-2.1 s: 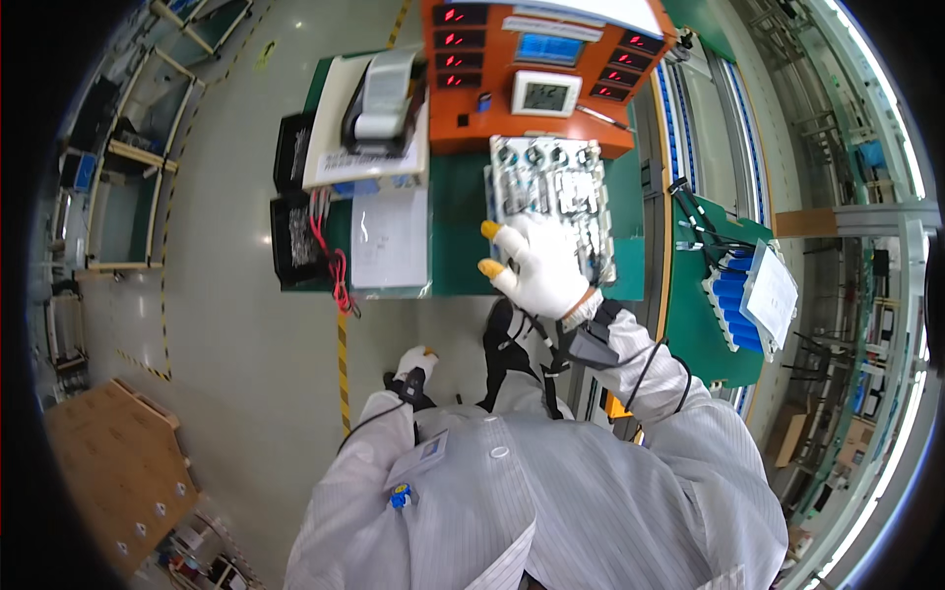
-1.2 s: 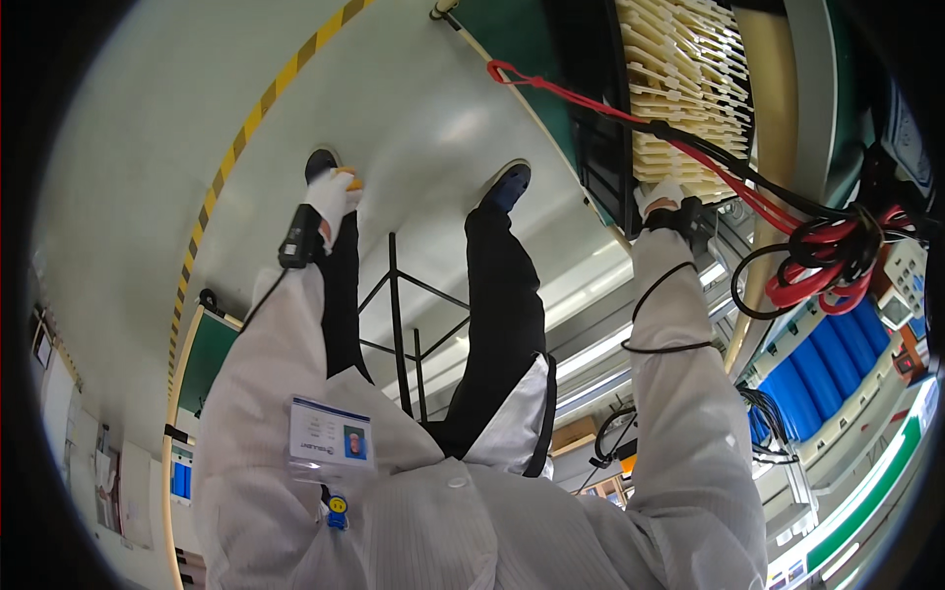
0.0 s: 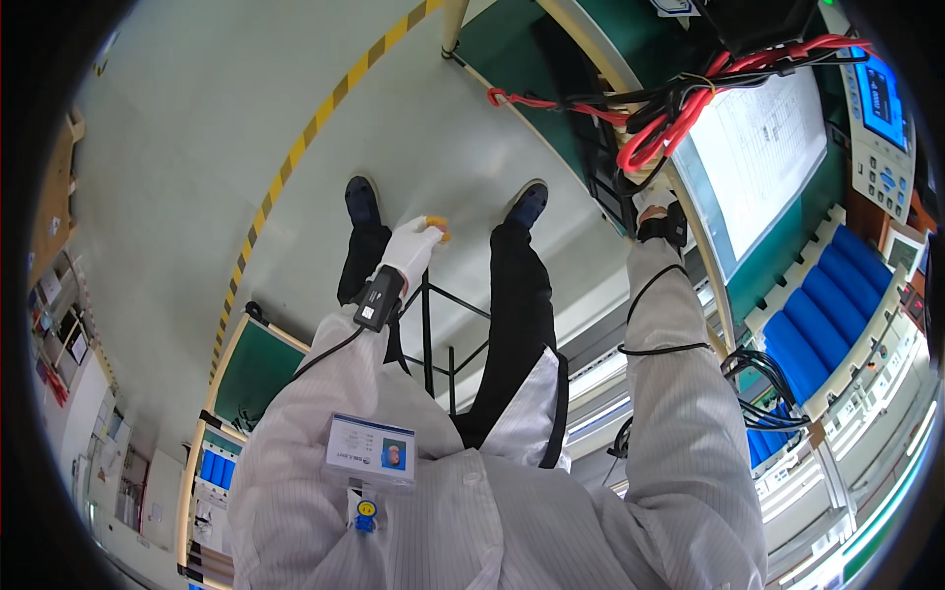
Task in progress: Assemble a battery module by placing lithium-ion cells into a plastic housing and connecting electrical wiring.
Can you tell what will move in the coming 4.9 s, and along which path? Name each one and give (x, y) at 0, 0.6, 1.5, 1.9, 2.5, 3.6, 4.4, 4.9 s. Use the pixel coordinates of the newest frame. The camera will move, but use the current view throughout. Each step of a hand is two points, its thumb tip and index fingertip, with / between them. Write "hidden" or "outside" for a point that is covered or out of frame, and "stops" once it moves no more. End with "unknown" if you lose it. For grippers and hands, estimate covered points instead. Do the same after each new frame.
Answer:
cream slotted plastic cover plate: hidden (531, 303) (746, 536) (776, 481) (873, 403) (860, 367) (860, 385) (862, 383)
left hand: (438, 227)/(445, 222) (403, 257)/(419, 259) outside/(695, 568) (749, 523)/(777, 481) (821, 334)/(846, 276) (816, 318)/(839, 252) (824, 331)/(850, 311) (802, 344)/(816, 332)
right hand: (636, 194)/(646, 184) (508, 344)/(516, 322) (729, 472)/(716, 467) (754, 437)/(759, 417) (841, 370)/(842, 351) (843, 308)/(845, 294) (814, 469)/(819, 460) (748, 576)/(745, 578)

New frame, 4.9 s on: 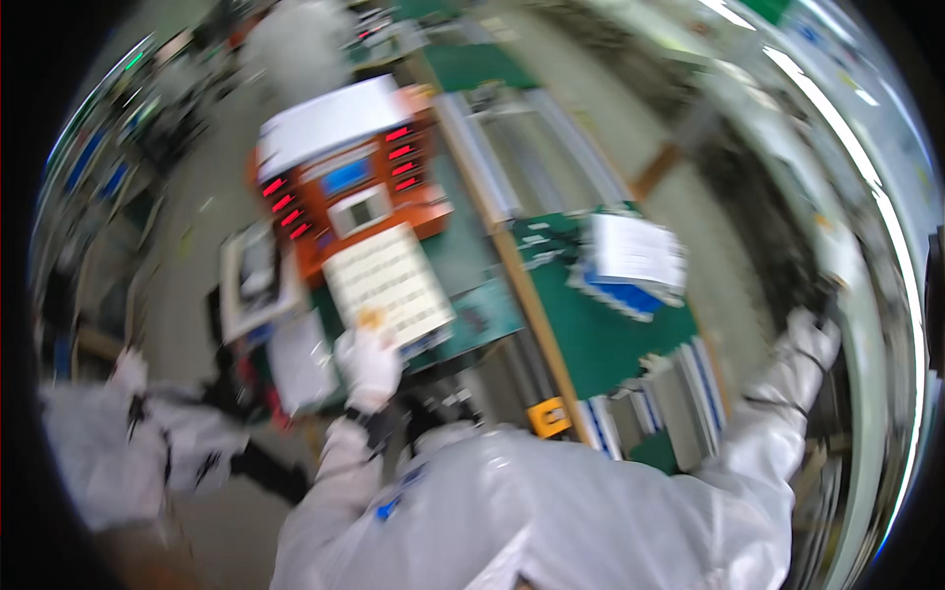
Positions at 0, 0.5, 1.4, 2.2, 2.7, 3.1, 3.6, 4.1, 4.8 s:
teal and black cordless screwdriver: hidden (872, 250) (872, 250) (872, 250) (872, 250) (872, 250) (859, 222) (867, 210) (584, 288)
left hand: (394, 335)/(389, 322) (500, 312)/(500, 283) (648, 503)/(670, 473) (660, 390)/(669, 350) (680, 510)/(709, 473) (732, 532)/(769, 494) (710, 525)/(740, 490) outside (130, 157)/(128, 154)
right hand: (837, 230)/(847, 231) (705, 45)/(687, 33) (596, 128)/(583, 129) (622, 65)/(609, 63) (704, 55)/(698, 56) (797, 141)/(802, 140) (826, 215)/(830, 231) (854, 215)/(851, 226) (644, 274)/(612, 287)

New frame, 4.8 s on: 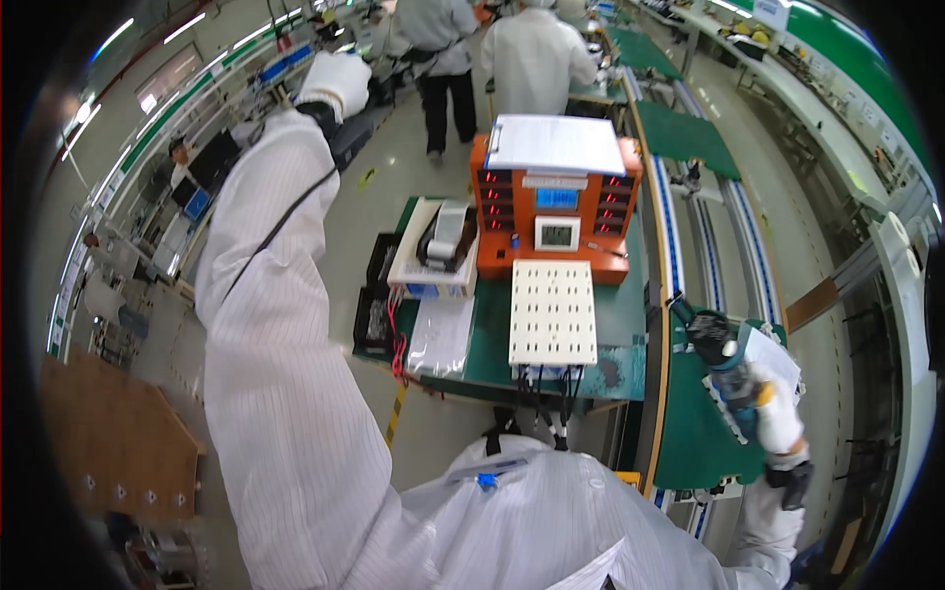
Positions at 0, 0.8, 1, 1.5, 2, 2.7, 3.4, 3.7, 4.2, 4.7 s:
teal and black cordless screwdriver: (732, 378) (571, 285) (531, 272) (582, 299) (619, 348) (617, 346) (615, 355) (599, 353) (662, 377) (685, 324)
left hand: (366, 84)/(363, 80) (379, 340)/(381, 339) (387, 330)/(387, 332) (380, 318)/(377, 318) (494, 383)/(498, 377) (542, 414)/(547, 393) (563, 414)/(563, 390) (564, 407)/(557, 392) (569, 400)/(569, 389) (578, 353)/(586, 342)
right hand: (768, 389)/(738, 392) (628, 353)/(631, 347) (605, 341)/(611, 336) (569, 337)/(582, 333) (564, 363)/(575, 335) (613, 418)/(635, 383) (600, 413)/(623, 379) (595, 415)/(612, 376) (611, 403)/(622, 363) (616, 339)/(632, 311)

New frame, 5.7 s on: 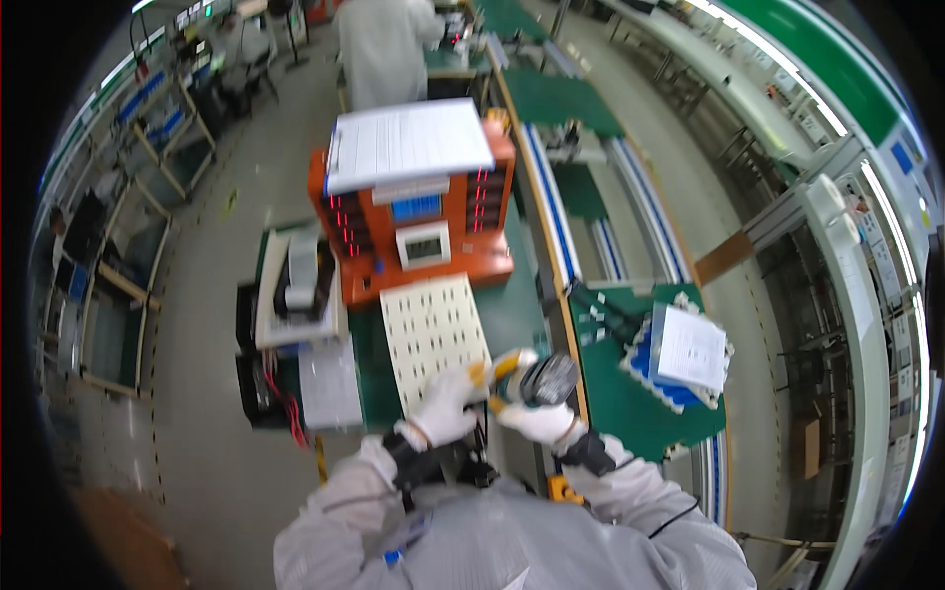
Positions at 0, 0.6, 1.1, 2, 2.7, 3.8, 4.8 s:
teal and black cordless screwdriver: (532, 385) (543, 362) (562, 361) (567, 353) (573, 366) (552, 401) (538, 399)
left hand: (475, 410)/(475, 380) (410, 414)/(415, 387) (272, 377)/(274, 377) (263, 377)/(264, 374) (320, 369)/(316, 358) (381, 381)/(383, 371) (358, 376)/(359, 369)
right hand: (489, 414)/(490, 377) (498, 379)/(507, 363) (510, 382)/(521, 357) (514, 381)/(532, 344) (519, 383)/(530, 356) (495, 433)/(502, 395) (492, 440)/(490, 409)

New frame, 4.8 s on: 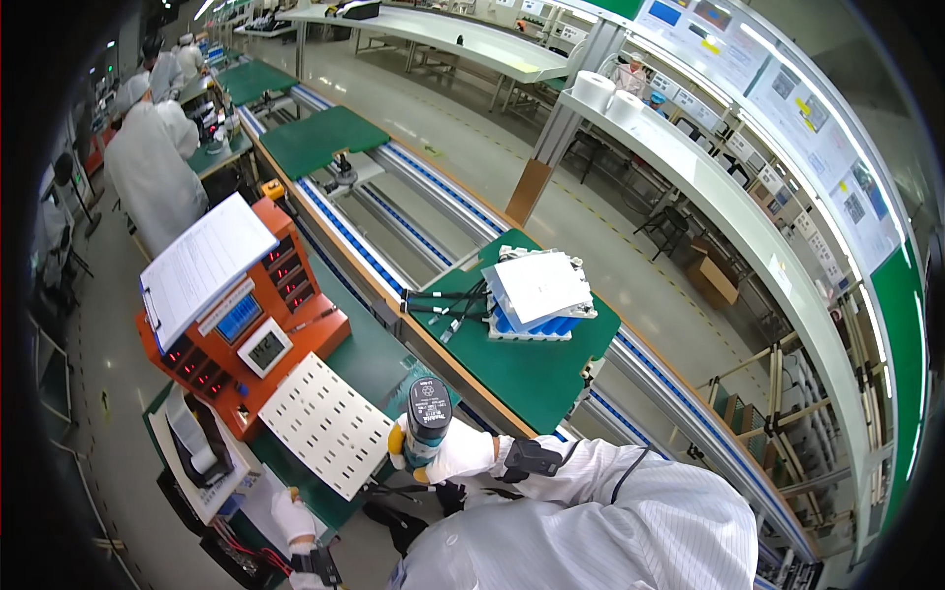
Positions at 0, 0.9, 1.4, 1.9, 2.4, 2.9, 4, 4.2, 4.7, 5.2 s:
teal and black cordless screwdriver: (427, 423) (417, 424) (431, 445) (357, 426) (361, 437) (387, 440) (366, 431) (393, 425) (332, 449) (331, 460)
left hand: (297, 499)/(293, 492) (372, 495)/(363, 492) (388, 506)/(378, 509) (359, 494)/(340, 482) (337, 515)/(314, 501) (247, 554)/(244, 547) (246, 558)/(246, 554) (240, 550)/(237, 546) (244, 548)/(245, 548) (242, 543)/(245, 542)
right hand: (418, 480)/(397, 457) (394, 494)/(371, 459) (421, 509)/(388, 481) (349, 484)/(327, 462) (360, 491)/(343, 484) (370, 496)/(356, 483) (349, 472)/(339, 455) (374, 455)/(357, 446) (319, 487)/(320, 468) (319, 506)/(305, 489)

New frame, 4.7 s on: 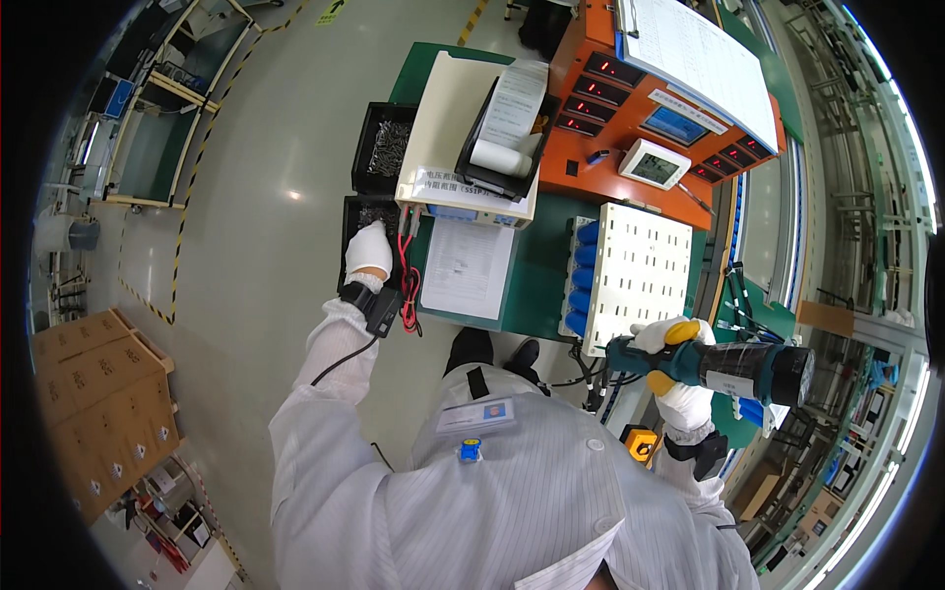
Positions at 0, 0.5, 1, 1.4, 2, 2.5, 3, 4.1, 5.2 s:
teal and black cordless screwdriver: (709, 366) (685, 362) (697, 345) (720, 345) (809, 364) (820, 406) (818, 384) (774, 262) (783, 270)
left hand: (378, 235)/(378, 233) (382, 228)/(384, 229) (379, 221)/(380, 217) (373, 222)/(370, 217) (569, 263)/(568, 250) (681, 338)/(678, 326) (683, 325)/(687, 313) (383, 219)/(378, 205) (369, 231)/(365, 225)
right hand: (650, 364)/(656, 344) (619, 367)/(627, 341) (639, 354)/(644, 325) (662, 365)/(674, 331) (768, 380)/(782, 332) (788, 419)/(812, 371) (786, 385)/(804, 350) (727, 262)/(744, 245) (742, 268)/(760, 250)

